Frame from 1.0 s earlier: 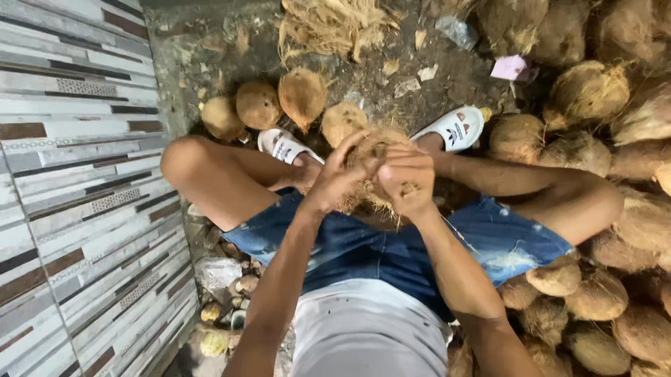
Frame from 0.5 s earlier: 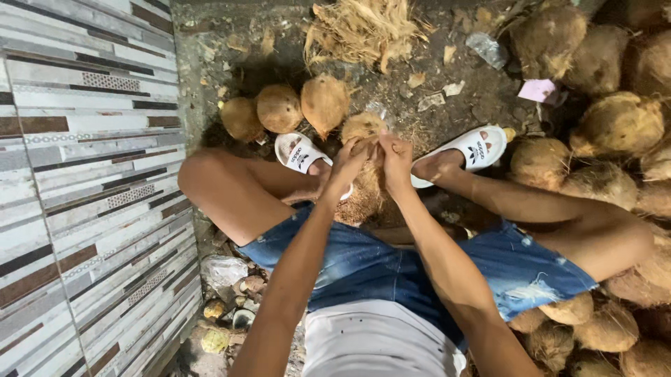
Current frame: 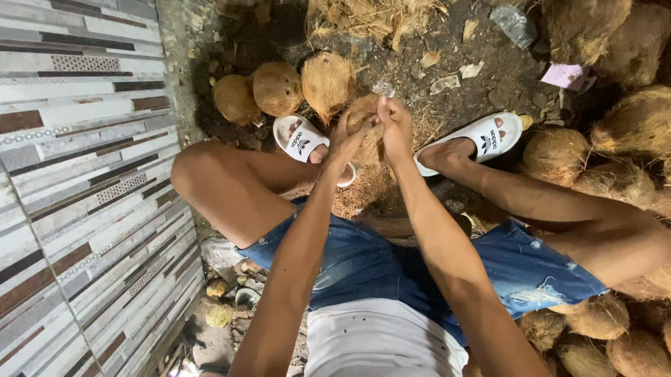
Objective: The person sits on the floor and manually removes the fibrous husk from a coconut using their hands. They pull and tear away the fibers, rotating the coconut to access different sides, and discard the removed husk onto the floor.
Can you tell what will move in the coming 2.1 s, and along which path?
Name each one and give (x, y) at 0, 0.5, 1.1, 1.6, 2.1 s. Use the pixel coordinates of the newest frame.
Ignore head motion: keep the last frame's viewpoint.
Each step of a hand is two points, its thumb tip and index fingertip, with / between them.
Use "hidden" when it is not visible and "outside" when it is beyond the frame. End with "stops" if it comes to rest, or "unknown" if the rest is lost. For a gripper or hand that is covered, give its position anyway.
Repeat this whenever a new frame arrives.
fibrous brown coconut: (365, 126) (370, 122) (387, 158) (402, 186) (414, 193)
tuft of coconut husk fibers: hidden hidden hidden (433, 189) (516, 244)
left hand: (377, 126)/(356, 115) (394, 108)/(370, 97) (410, 146)/(406, 103) (414, 177)/(420, 138) (429, 186)/(427, 144)
right hand: (384, 99)/(372, 119) (426, 92)/(399, 123) (476, 127)/(437, 170) (441, 234)/(428, 181) (493, 217)/(469, 240)

